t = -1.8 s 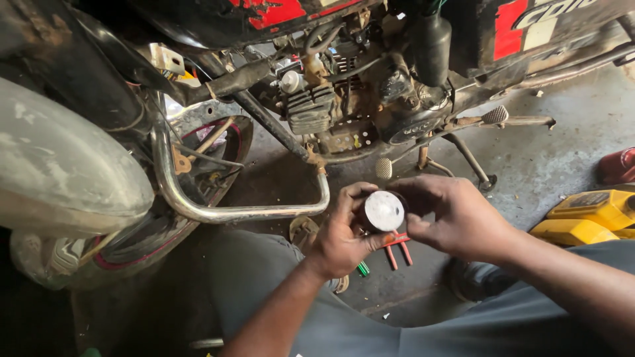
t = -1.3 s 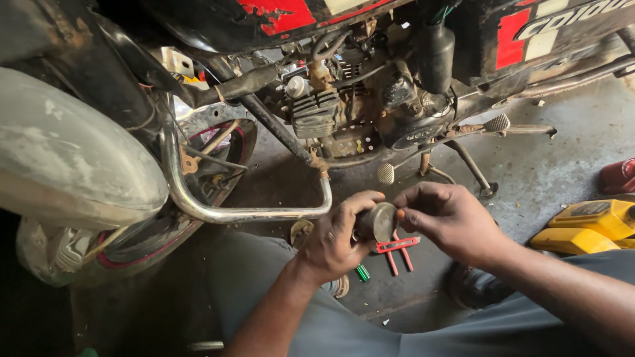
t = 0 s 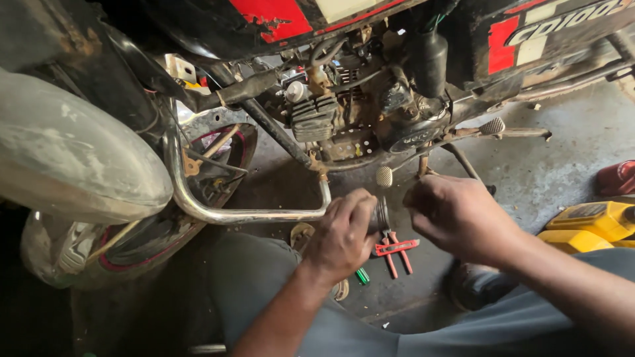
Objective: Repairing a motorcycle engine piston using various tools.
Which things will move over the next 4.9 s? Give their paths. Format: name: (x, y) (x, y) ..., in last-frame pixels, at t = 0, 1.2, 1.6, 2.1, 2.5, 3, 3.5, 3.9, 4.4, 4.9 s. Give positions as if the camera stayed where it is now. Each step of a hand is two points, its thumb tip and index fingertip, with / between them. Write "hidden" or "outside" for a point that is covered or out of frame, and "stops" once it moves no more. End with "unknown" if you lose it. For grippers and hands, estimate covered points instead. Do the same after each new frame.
metal engine piston: (378, 216) (342, 199) (361, 202) (357, 205) (354, 201) (366, 204) (375, 215) (362, 220) (366, 219) (382, 229)
thin piston ring: hidden hidden (448, 103) (442, 103) (442, 110) (399, 198) hidden hidden hidden hidden
left hand: (373, 232)/(370, 197) (324, 191)/(346, 196) (344, 194)/(365, 203) (341, 197)/(360, 205) (341, 201)/(358, 200) (373, 223)/(355, 192) (394, 234)/(351, 199) (393, 234)/(355, 208) (367, 233)/(342, 198) (379, 238)/(364, 205)
right hand: (411, 215)/(414, 202) (427, 191)/(426, 182) (453, 110)/(455, 109) (446, 108)/(446, 105) (440, 125)/(442, 126) (397, 215)/(384, 190) (392, 227)/(379, 194) (386, 219)/(383, 184) (401, 218)/(387, 187) (399, 214)/(390, 207)

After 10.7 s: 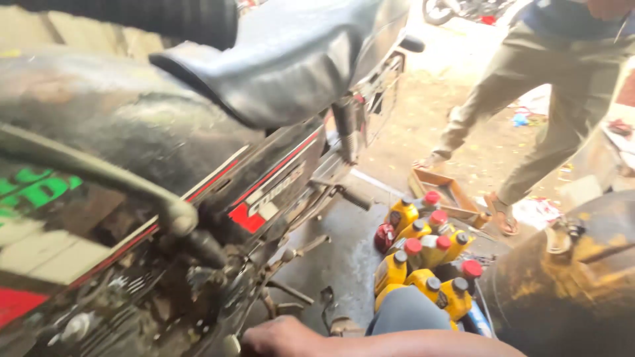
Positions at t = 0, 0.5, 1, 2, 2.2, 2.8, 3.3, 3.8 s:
right hand: (257, 346)/(258, 347) (256, 341)/(251, 338) outside/(260, 351) (263, 256)/(263, 261) (255, 254)/(255, 257) (249, 253)/(250, 253) (252, 256)/(257, 258) outside

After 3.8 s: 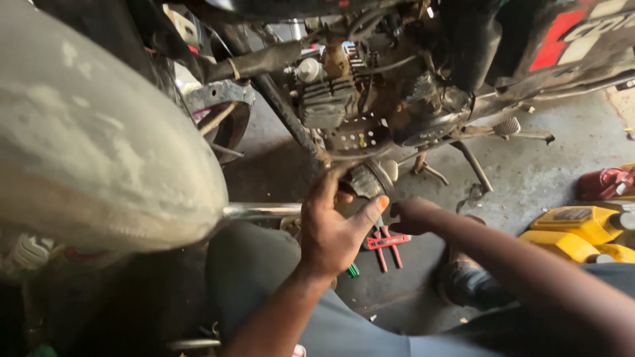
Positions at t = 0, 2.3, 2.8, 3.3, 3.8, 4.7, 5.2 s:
metal engine piston: (370, 179) (367, 173) (371, 188) (376, 188) (401, 214) (394, 201) (379, 198)
left hand: (385, 201)/(362, 159) (390, 218)/(386, 186) (381, 209)/(370, 170) (384, 206)/(374, 172) (410, 237)/(388, 185) (379, 216)/(392, 192) (351, 201)/(389, 196)
right hand: (390, 226)/(391, 214) (452, 187)/(472, 112) (430, 155)/(459, 91) (438, 144)/(460, 88) (436, 231)/(424, 184) (418, 233)/(409, 203) (408, 258)/(403, 236)

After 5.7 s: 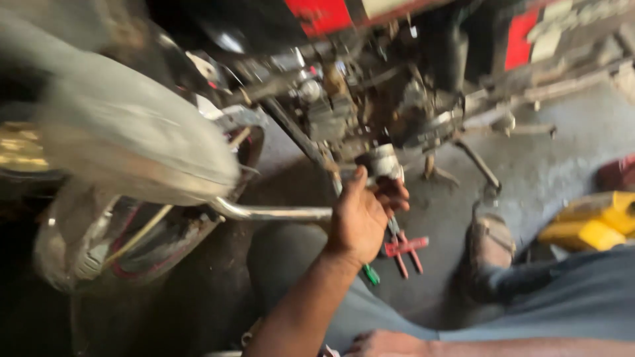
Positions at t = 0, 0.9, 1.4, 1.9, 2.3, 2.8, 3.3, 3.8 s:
metal engine piston: (380, 164) (339, 215) (342, 221) (317, 222) (329, 204) (342, 195) (340, 198) (334, 199)
green-handled screwdriver with yellow shaft: (370, 274) hidden hidden (376, 247) (429, 235) (428, 219) (416, 227) (406, 228)
left hand: (356, 170)/(392, 175) (327, 231)/(343, 195) (312, 209)/(351, 200) (288, 211)/(322, 197) (307, 193)/(336, 183) (326, 189)/(334, 182) (322, 190)/(332, 183) (325, 194)/(329, 181)

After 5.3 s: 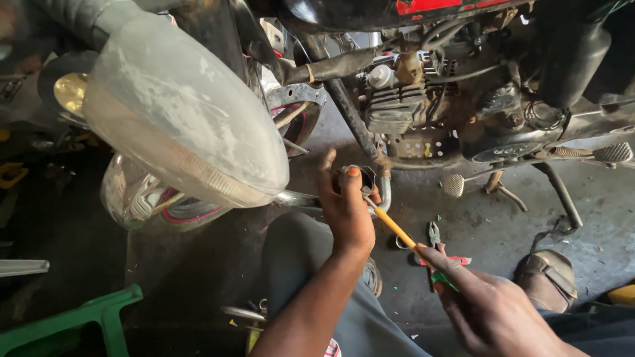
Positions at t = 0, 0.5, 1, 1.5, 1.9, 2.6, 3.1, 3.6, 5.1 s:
metal engine piston: (359, 184) (364, 182) (358, 186) (402, 223) (418, 224) (404, 215) (377, 234) (387, 253) (410, 266)
green-handled screwdriver with yellow shaft: (407, 241) (404, 234) (438, 267) (469, 306) (422, 305) stops
red-handled pliers: (437, 247) (437, 247) (437, 247) (437, 247) (441, 255) (450, 256) (474, 293) (471, 307) (510, 296)
steel piston pin: hidden (342, 162) (345, 160) (407, 199) (425, 201) (428, 207) (401, 246) (404, 271) (437, 244)
left hand: (353, 170)/(337, 150) (355, 169)/(340, 148) (338, 179)/(331, 142) (431, 233)/(398, 176) (446, 237)/(413, 198) (413, 215)/(411, 194) (387, 223)/(398, 223) (396, 262)/(408, 251) (416, 286)/(439, 267)
right hand: (448, 302)/(427, 248) (431, 283)/(412, 230) (486, 308)/(461, 254) (478, 321)/(475, 312) (435, 311)/(431, 304) (456, 269)/(472, 267) (523, 335)/(491, 315) (511, 356)/(468, 337) (544, 349)/(501, 311)

